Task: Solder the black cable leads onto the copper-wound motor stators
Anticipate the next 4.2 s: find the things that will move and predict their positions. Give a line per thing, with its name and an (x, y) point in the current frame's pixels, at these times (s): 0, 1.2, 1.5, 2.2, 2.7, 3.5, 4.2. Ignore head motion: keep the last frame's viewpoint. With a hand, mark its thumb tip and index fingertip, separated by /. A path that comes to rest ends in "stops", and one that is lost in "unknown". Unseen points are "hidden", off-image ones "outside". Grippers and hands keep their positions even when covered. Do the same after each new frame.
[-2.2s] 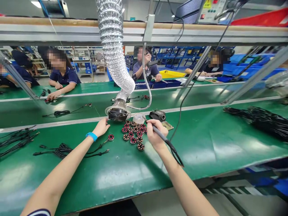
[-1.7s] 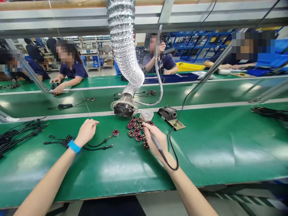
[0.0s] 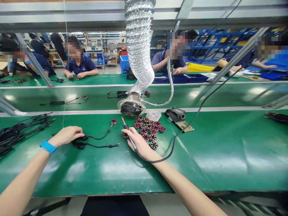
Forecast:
bundled black cable with leads: (78, 142) (86, 135) (84, 136) (84, 136) stops
left hand: (85, 134)/(81, 137) (120, 131)/(118, 134) (122, 140)/(119, 140) (119, 135)/(118, 137) (120, 129)/(119, 133) (122, 133)/(120, 137) (122, 131)/(119, 137)
right hand: (131, 139)/(122, 131) (124, 138)/(121, 129) stops

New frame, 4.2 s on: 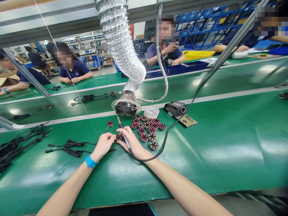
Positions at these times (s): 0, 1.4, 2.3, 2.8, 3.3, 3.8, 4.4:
gray soldering iron: (126, 138) (125, 138) (120, 135) (122, 136) (117, 141) (120, 139) (122, 140)
bundled black cable with leads: (71, 148) (69, 147) (65, 149) (66, 149) (67, 148) (68, 147) (70, 146)
red copper-wound motor stator: (119, 137) (118, 139) (113, 141) stops
left hand: (117, 135)/(115, 141) (114, 146)/(112, 150) (109, 139)/(109, 141) (110, 140)/(112, 139) (111, 142)/(112, 143) (111, 141)/(111, 145) (111, 138)/(111, 141)
right hand: (119, 141)/(116, 131) (118, 141)/(116, 131) (110, 137)/(111, 128) (111, 137)/(112, 129) (107, 141)/(105, 132) (114, 138)/(109, 131) (117, 136)/(112, 129)

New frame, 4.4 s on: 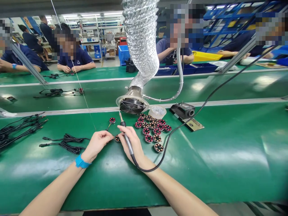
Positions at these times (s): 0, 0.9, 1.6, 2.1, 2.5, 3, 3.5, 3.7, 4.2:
gray soldering iron: (127, 140) (140, 141) (143, 141) stops
right hand: (121, 135)/(117, 127) (127, 134)/(122, 138) (130, 135)/(123, 139) (128, 135)/(122, 140) (131, 134)/(124, 137) (129, 135)/(122, 139) (131, 134)/(124, 138) stops

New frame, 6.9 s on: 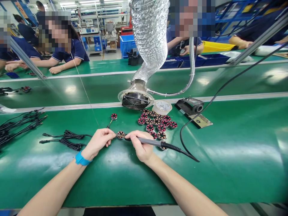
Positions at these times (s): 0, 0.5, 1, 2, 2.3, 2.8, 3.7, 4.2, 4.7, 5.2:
gray soldering iron: (146, 141) (148, 140) (148, 139) (124, 138) (125, 138) (125, 138) (149, 146) (148, 145) (148, 145) (150, 144)
right hand: (132, 135)/(125, 140) (134, 133)/(126, 138) (135, 132)/(127, 136) (119, 134)/(112, 128) (120, 136)/(114, 128) (121, 135)/(114, 128) (135, 137)/(127, 144) (134, 136)/(126, 143) (135, 136)/(127, 142) (137, 135)/(128, 141)

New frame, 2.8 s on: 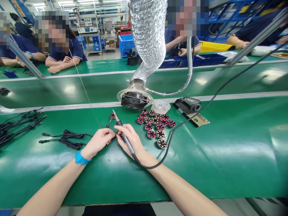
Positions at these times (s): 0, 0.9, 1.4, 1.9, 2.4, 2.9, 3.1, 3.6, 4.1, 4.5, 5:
gray soldering iron: (125, 137) (148, 144) (147, 144) (147, 143) (149, 142) (147, 142) (150, 142) (146, 139) (127, 135) (128, 133) (131, 136)
red copper-wound motor stator: (119, 134) (120, 134) (120, 134) (120, 134) (120, 134) (120, 134) (120, 134) (120, 134) (120, 134) (122, 129) (123, 129)
right hand: (120, 134)/(114, 127) (134, 135)/(126, 142) (133, 135)/(125, 142) (134, 134)/(126, 141) (136, 134)/(127, 140) (134, 134)/(126, 141) (136, 133)/(128, 140) (134, 130)/(126, 133) (122, 139)/(116, 124) (125, 132)/(118, 124) (126, 132)/(121, 124)

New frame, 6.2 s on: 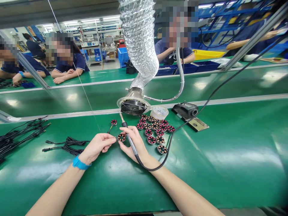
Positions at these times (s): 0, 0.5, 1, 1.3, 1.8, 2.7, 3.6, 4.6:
right hand: (122, 141)/(120, 128) (121, 144)/(117, 132) stops

